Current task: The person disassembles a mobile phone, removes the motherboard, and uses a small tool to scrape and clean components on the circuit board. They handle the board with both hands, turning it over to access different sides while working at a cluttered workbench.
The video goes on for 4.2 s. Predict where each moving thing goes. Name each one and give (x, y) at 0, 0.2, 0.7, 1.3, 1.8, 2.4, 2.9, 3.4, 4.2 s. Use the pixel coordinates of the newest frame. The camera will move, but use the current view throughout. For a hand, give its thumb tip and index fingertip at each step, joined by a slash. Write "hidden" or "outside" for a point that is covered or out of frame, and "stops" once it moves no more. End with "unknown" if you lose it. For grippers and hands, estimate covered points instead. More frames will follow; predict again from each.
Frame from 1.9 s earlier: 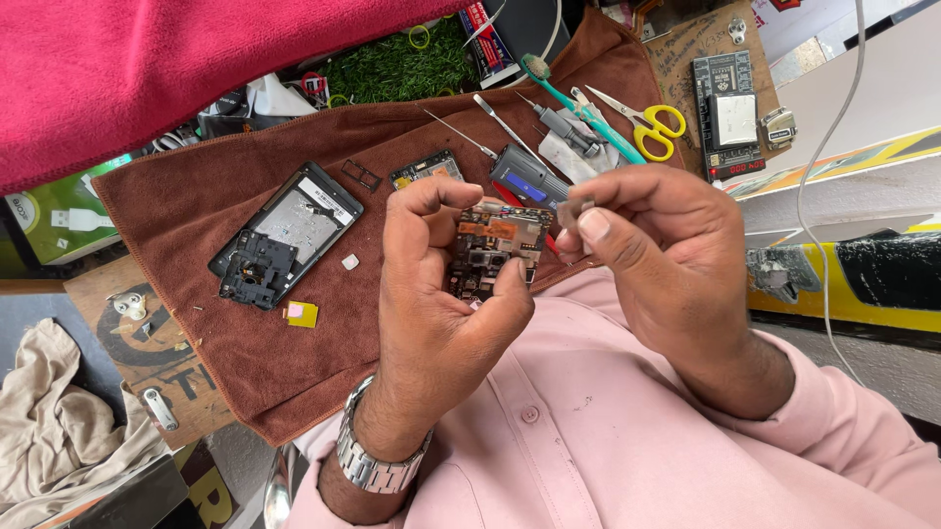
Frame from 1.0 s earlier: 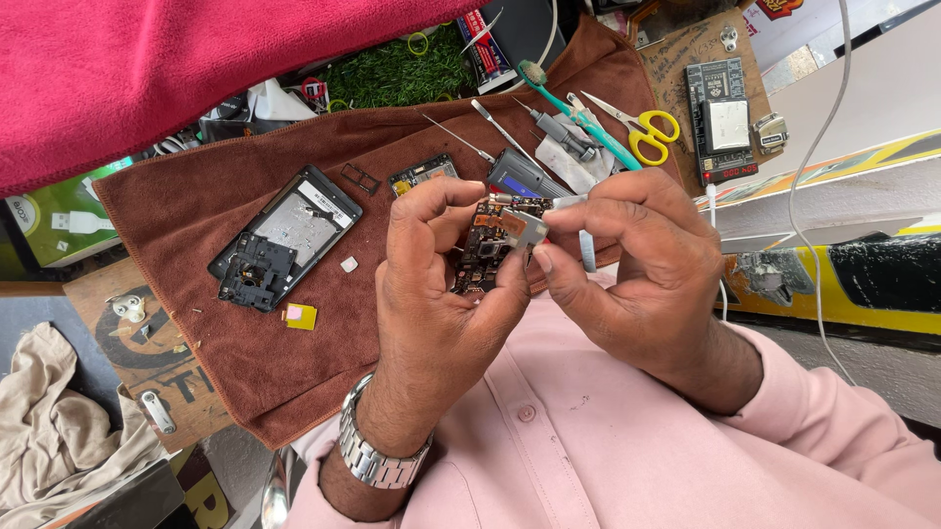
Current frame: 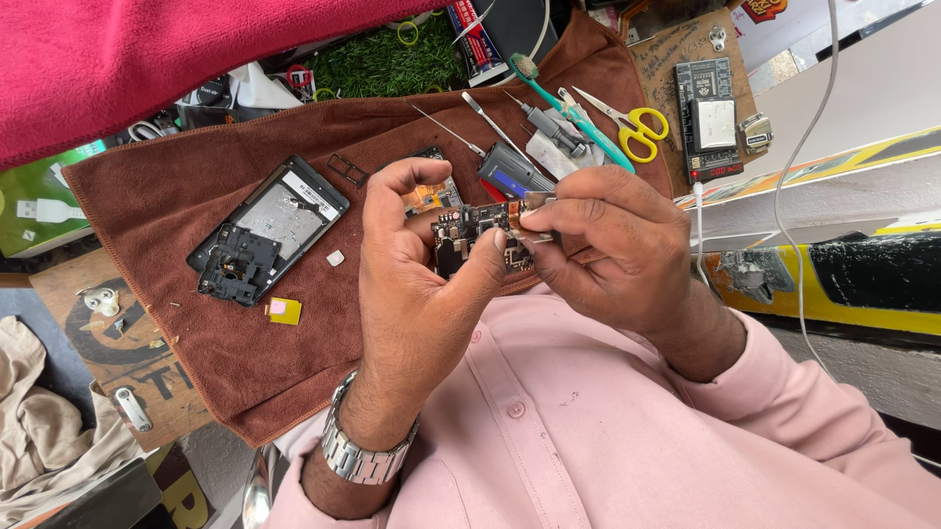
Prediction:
phone motherboard: (485, 240) (486, 236) (466, 212) (458, 210) (489, 217) (500, 224) (500, 222) (492, 215) (494, 217)
small metal blade: (535, 235) (544, 224) (531, 225) (559, 216) (552, 234) (547, 241) (545, 237) (539, 230) (535, 233)
small metal shield with copper foil: (516, 216) (520, 211) (513, 228) (494, 259) (528, 264) (536, 269) (536, 267) (534, 264) (527, 261)
left hand: (499, 243)/(443, 170) (515, 246)/(442, 161) (495, 227)/(465, 188) (490, 234)/(429, 147) (509, 249)/(443, 165) (521, 257)/(470, 165) (519, 257)/(466, 162) (514, 245)/(457, 160) (512, 245)/(459, 168)
right hand: (528, 235)/(539, 212) (530, 226)/(542, 206) (529, 248)/(545, 221) (563, 241)/(579, 219) (574, 244)/(581, 217) (571, 246)/(575, 225) (568, 242)/(570, 224) (562, 238)/(564, 221) (557, 242)/(559, 224)

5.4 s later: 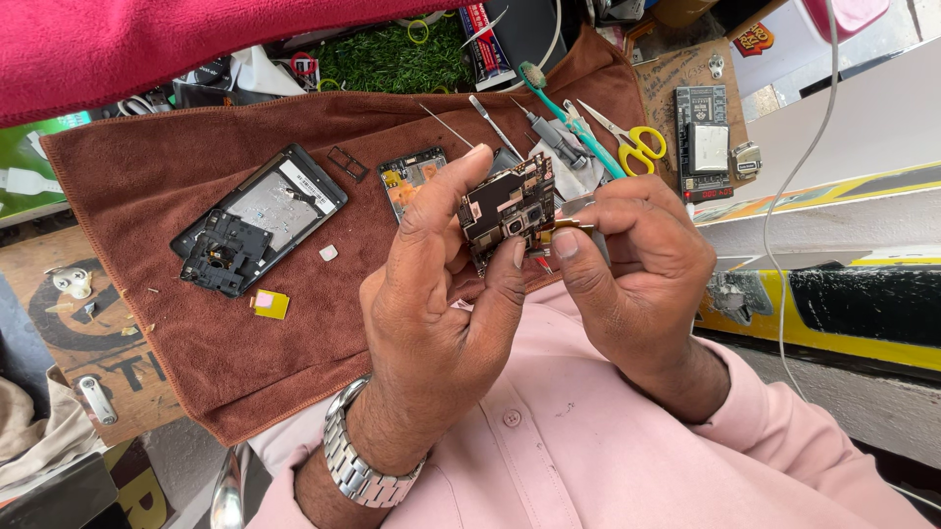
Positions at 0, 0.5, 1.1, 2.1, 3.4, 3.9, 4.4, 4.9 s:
phone motherboard: (507, 209) (505, 204) (496, 191) stops
small metal blade: (575, 207) (580, 209) (584, 209) (552, 234) (544, 231) stops
small metal shield with copper foil: (568, 226) (563, 229) (547, 244) (523, 239) (516, 236) (511, 234) (518, 236) (510, 236)
left hand: (519, 241)/(471, 161) (518, 237)/(460, 139) (505, 231)/(418, 150) (542, 264)/(504, 240) (512, 247)/(500, 249) (510, 243)/(498, 248) stops
right hand: (566, 238)/(572, 227) (564, 243)/(577, 231) (588, 237)/(586, 229) (567, 252)/(588, 231) (558, 244)/(572, 232) (559, 242)/(570, 229) stops

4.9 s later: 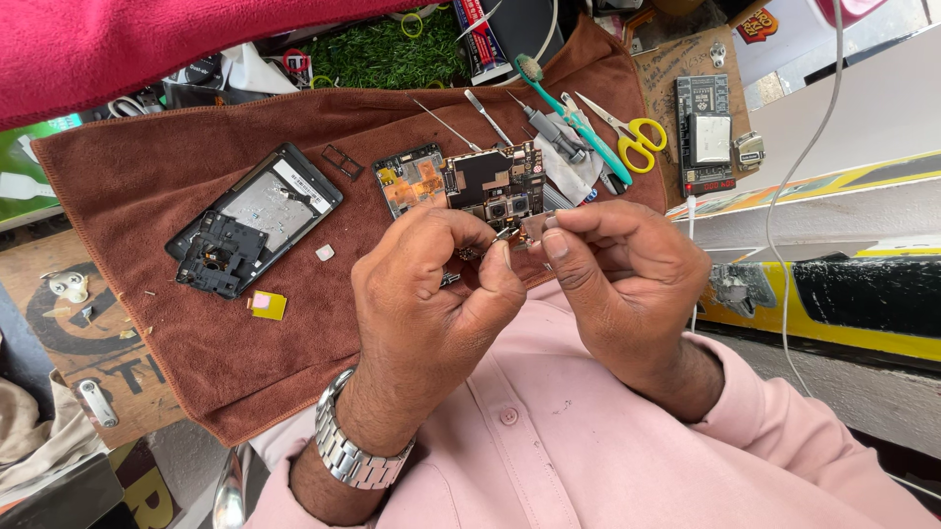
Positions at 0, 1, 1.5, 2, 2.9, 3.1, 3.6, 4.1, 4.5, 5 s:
right hand: (560, 239)/(567, 217) (552, 238)/(555, 223) (552, 240)/(557, 222) (550, 237)/(558, 222) (548, 246)/(555, 229) (548, 246)/(554, 230) (547, 244)/(557, 230) (546, 248)/(556, 233) stops

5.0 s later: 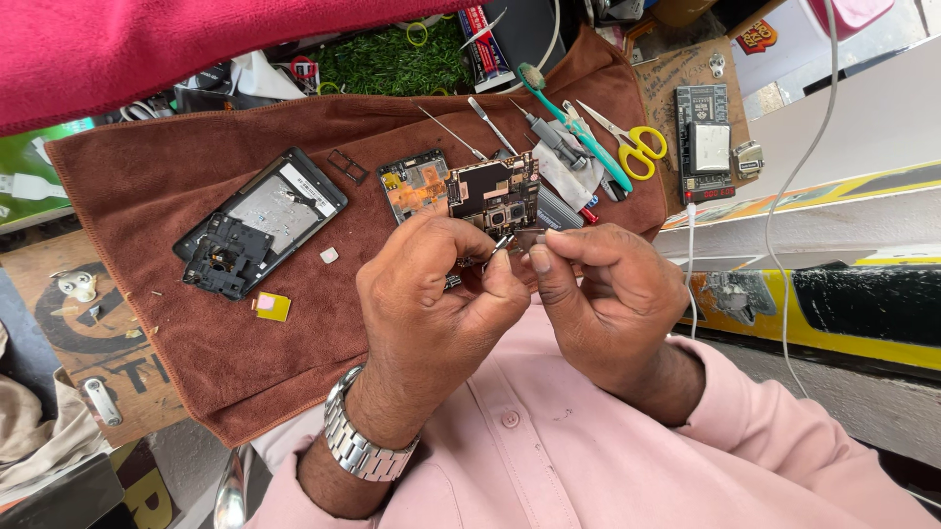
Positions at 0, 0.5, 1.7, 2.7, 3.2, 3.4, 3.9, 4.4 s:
phone motherboard: (493, 197) (482, 192) (492, 192) (512, 188) (506, 205) (500, 209) (483, 236) (476, 244)
small metal blade: (529, 237) (521, 242) (553, 241) hidden hidden hidden (534, 240) (521, 242)
small metal shield with copper foil: (501, 242) (495, 236) (503, 243) (335, 215) (370, 255) hidden hidden hidden
left hand: (504, 252)/(483, 254) (501, 252)/(477, 254) (503, 253)/(484, 256) (346, 226)/(338, 232) (372, 255)/(352, 258) (387, 238)/(365, 239) (461, 240)/(466, 229) (461, 233)/(445, 247)
right hand: (545, 253)/(554, 240) (539, 255)/(551, 242) (573, 255)/(591, 241) (539, 212)/(528, 211) (533, 221)/(522, 218) (531, 227)/(519, 224) (557, 220)/(517, 215) (527, 241)/(517, 235)

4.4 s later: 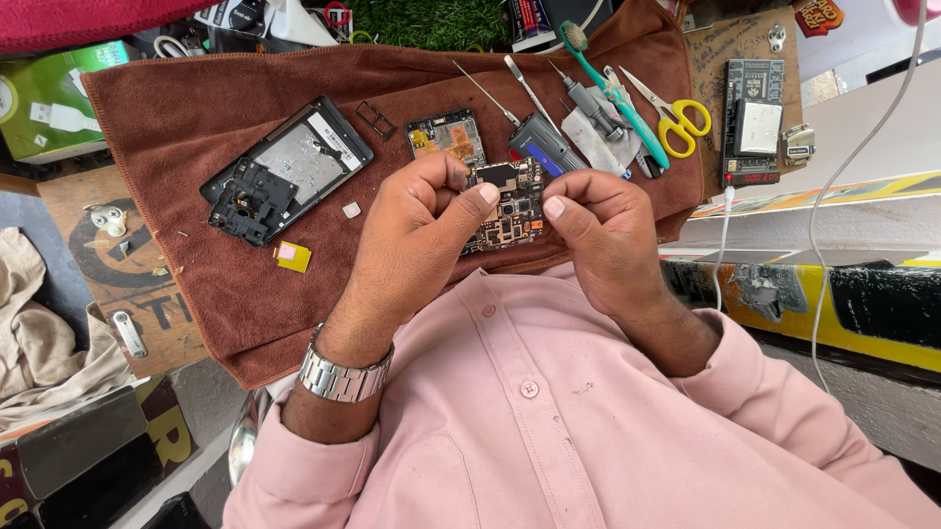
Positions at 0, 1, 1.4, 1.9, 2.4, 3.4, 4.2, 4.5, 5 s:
phone motherboard: (503, 204) (488, 209) (491, 209) (488, 211) (488, 209) (485, 212) (487, 213) (487, 213) (481, 204)
small metal blade: (551, 205) (523, 207) (519, 211) (513, 214) (512, 213) (511, 208) (508, 204) (507, 205) (508, 189)
left hand: (490, 190)/(471, 203) (477, 168)/(496, 168) (487, 178)/(502, 174) (489, 178)/(502, 175) (489, 177)/(501, 174) (482, 178)/(495, 178) (488, 180)/(497, 180) (489, 179)/(498, 179) (469, 170)/(481, 169)
right hand: (556, 206)/(546, 200) (538, 219)/(537, 192) (534, 217)/(535, 198) (528, 221)/(528, 203) (525, 222)/(527, 207) (527, 217)/(530, 199) (516, 213)/(522, 196) (515, 213)/(520, 197) (530, 195)/(528, 187)

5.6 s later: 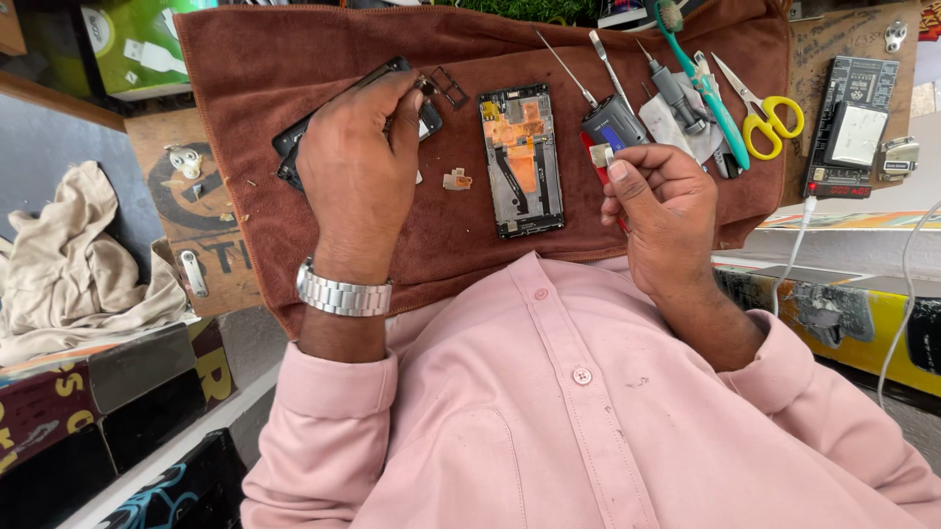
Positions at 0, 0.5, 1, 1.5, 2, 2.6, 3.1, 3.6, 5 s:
phone motherboard: (419, 91) (428, 99) (478, 113) (538, 110) (554, 112) (551, 134) (530, 144) (536, 163) (541, 178)
small metal blade: (601, 154) (601, 156) (595, 161) (595, 164) (596, 160) (615, 157) (621, 161) (598, 177) (577, 190)
left hand: (413, 90)/(407, 74) (402, 77)/(407, 70) (455, 106)/(459, 84) (500, 149)/(503, 148) (511, 155)/(517, 143) (547, 156)/(538, 94) (502, 157)/(532, 137) (560, 175)/(541, 102) (556, 202)/(566, 140)
right hand: (619, 167)/(618, 162) (617, 173)/(619, 162) (611, 180)/(613, 164) (610, 183)/(613, 166) (611, 182)/(612, 155) (630, 184)/(625, 164) (636, 185)/(630, 172) (612, 194)/(622, 186) (590, 212)/(599, 198)

